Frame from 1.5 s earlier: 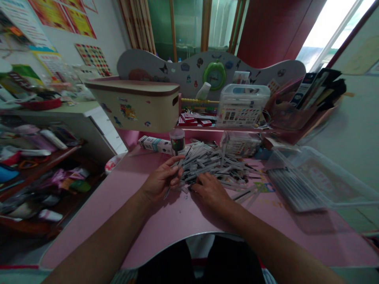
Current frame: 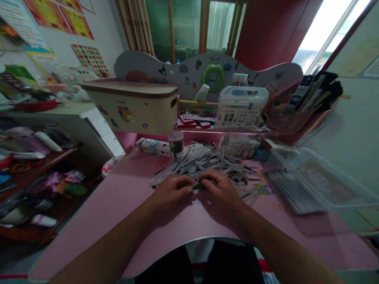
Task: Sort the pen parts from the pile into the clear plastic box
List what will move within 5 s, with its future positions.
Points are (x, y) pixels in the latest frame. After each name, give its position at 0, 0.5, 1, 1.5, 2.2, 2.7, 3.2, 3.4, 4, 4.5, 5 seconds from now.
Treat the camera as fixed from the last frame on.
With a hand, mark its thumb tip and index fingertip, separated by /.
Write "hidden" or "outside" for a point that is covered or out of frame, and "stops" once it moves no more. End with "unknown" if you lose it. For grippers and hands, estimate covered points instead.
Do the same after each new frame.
gray pen with black end: hidden hidden hidden hidden hidden hidden hidden hidden (177, 170) (183, 175) (185, 170)
left hand: (196, 190)/(196, 184) (197, 188)/(203, 186) (200, 183)/(209, 183) (199, 188)/(206, 185) (197, 185)/(204, 182) (195, 184)/(200, 182) (194, 183)/(199, 182) (194, 184)/(199, 182) (182, 163)/(181, 160) (186, 167)/(178, 154) (181, 167)/(180, 165)
right hand: (203, 182)/(197, 183) (205, 182)/(200, 182) (208, 179)/(205, 182) (205, 188)/(206, 186) (209, 183)/(206, 183) (209, 184)/(205, 182) (210, 181)/(207, 182) (210, 182)/(206, 182) (203, 177)/(197, 172) (202, 178)/(197, 172) (213, 177)/(208, 176)

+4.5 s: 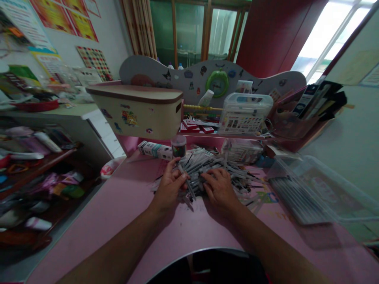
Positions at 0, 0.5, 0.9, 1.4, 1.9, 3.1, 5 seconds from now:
left hand: (189, 173)/(180, 160) (184, 173)/(182, 170) (176, 170)/(178, 169) (179, 170)/(182, 171) (183, 173)/(182, 171) (194, 177)/(191, 177) (192, 178)/(191, 172)
right hand: (205, 184)/(199, 178) (216, 184)/(211, 183) (214, 184)/(207, 178) (212, 180)/(206, 178) (213, 184)/(217, 180) (209, 182)/(212, 184) (309, 148)/(320, 163)

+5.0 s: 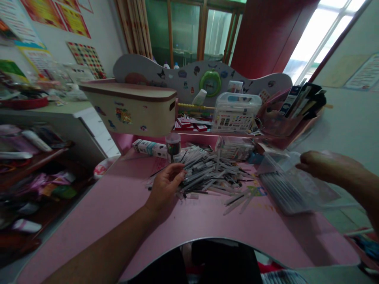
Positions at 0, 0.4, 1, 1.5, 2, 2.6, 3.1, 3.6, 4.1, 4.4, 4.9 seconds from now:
left hand: (186, 174)/(184, 168) (182, 172)/(183, 168) (183, 174)/(185, 170) (188, 188)/(188, 189) (186, 182)/(184, 185) (183, 169)/(183, 166) (179, 167)/(179, 169) (177, 166)/(177, 168) (181, 170)/(183, 174) (181, 170)/(182, 175) (188, 178)/(186, 181)
right hand: (293, 144)/(302, 158) (219, 181)/(217, 186) (200, 195)/(198, 196) (207, 183)/(203, 184) (207, 186)/(203, 187) (211, 180)/(208, 181) (211, 175)/(203, 173) (213, 174)/(207, 173) (211, 173)/(208, 174) (210, 173)/(214, 171) (217, 180)/(210, 169)

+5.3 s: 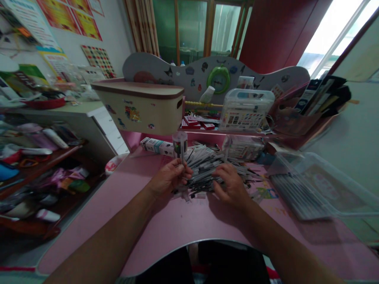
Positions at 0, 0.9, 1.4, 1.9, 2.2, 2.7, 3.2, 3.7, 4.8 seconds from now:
translucent gray pen barrel: (182, 160) (179, 176) (185, 178) stops
thin pen refill: hidden hidden (215, 163) (211, 166) (210, 168) (211, 168) (210, 170) stops
left hand: (188, 167)/(185, 166) (191, 173)/(188, 171) (196, 180)/(193, 177) (196, 180)/(193, 178) (195, 181)/(193, 178) (195, 181)/(195, 180) stops
right hand: (215, 181)/(211, 179) (192, 197)/(189, 196) (224, 165)/(221, 163) (220, 167)/(219, 164) (220, 168)/(216, 166) (220, 168)/(219, 168) (221, 168)/(220, 169) (220, 169)/(221, 172) (220, 167)/(224, 177)

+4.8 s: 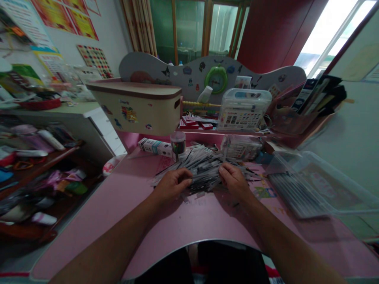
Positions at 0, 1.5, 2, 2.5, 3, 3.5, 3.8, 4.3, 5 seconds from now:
translucent gray pen barrel: (184, 178) (180, 175) (180, 176) (180, 174) (178, 167) (182, 172) (187, 174) (190, 175) (190, 175)
left hand: (193, 182)/(193, 181) (188, 174)/(193, 173) (190, 175)/(194, 175) (192, 173)/(191, 174) (188, 170)/(183, 166) (189, 171)/(184, 170) (192, 173)/(188, 171) (195, 173)/(190, 173) (196, 174)/(191, 175)
right hand: (218, 167)/(222, 177) (197, 199)/(199, 203) (215, 179)/(214, 181) (220, 167)/(218, 167) (213, 172)/(215, 171) (211, 175)/(211, 175) (209, 178)/(210, 177) (206, 178)/(209, 179) (205, 180)/(207, 180)

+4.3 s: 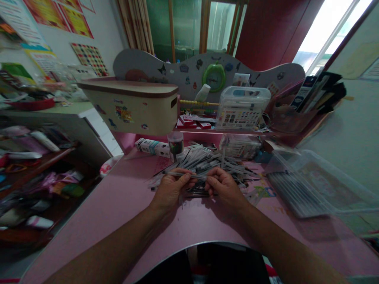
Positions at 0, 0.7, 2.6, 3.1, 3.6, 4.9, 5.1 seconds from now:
left hand: (193, 174)/(188, 174) (194, 175)/(189, 175) (184, 172)/(185, 169) (180, 167)/(180, 165) (183, 173)/(186, 172) (196, 187)/(198, 184) (203, 198)/(206, 193)
right hand: (205, 179)/(208, 180) (203, 181)/(206, 181) (311, 163)/(317, 169) (216, 185)/(214, 191) (222, 182)/(219, 186) (212, 194)/(211, 194) (202, 195)/(203, 194)

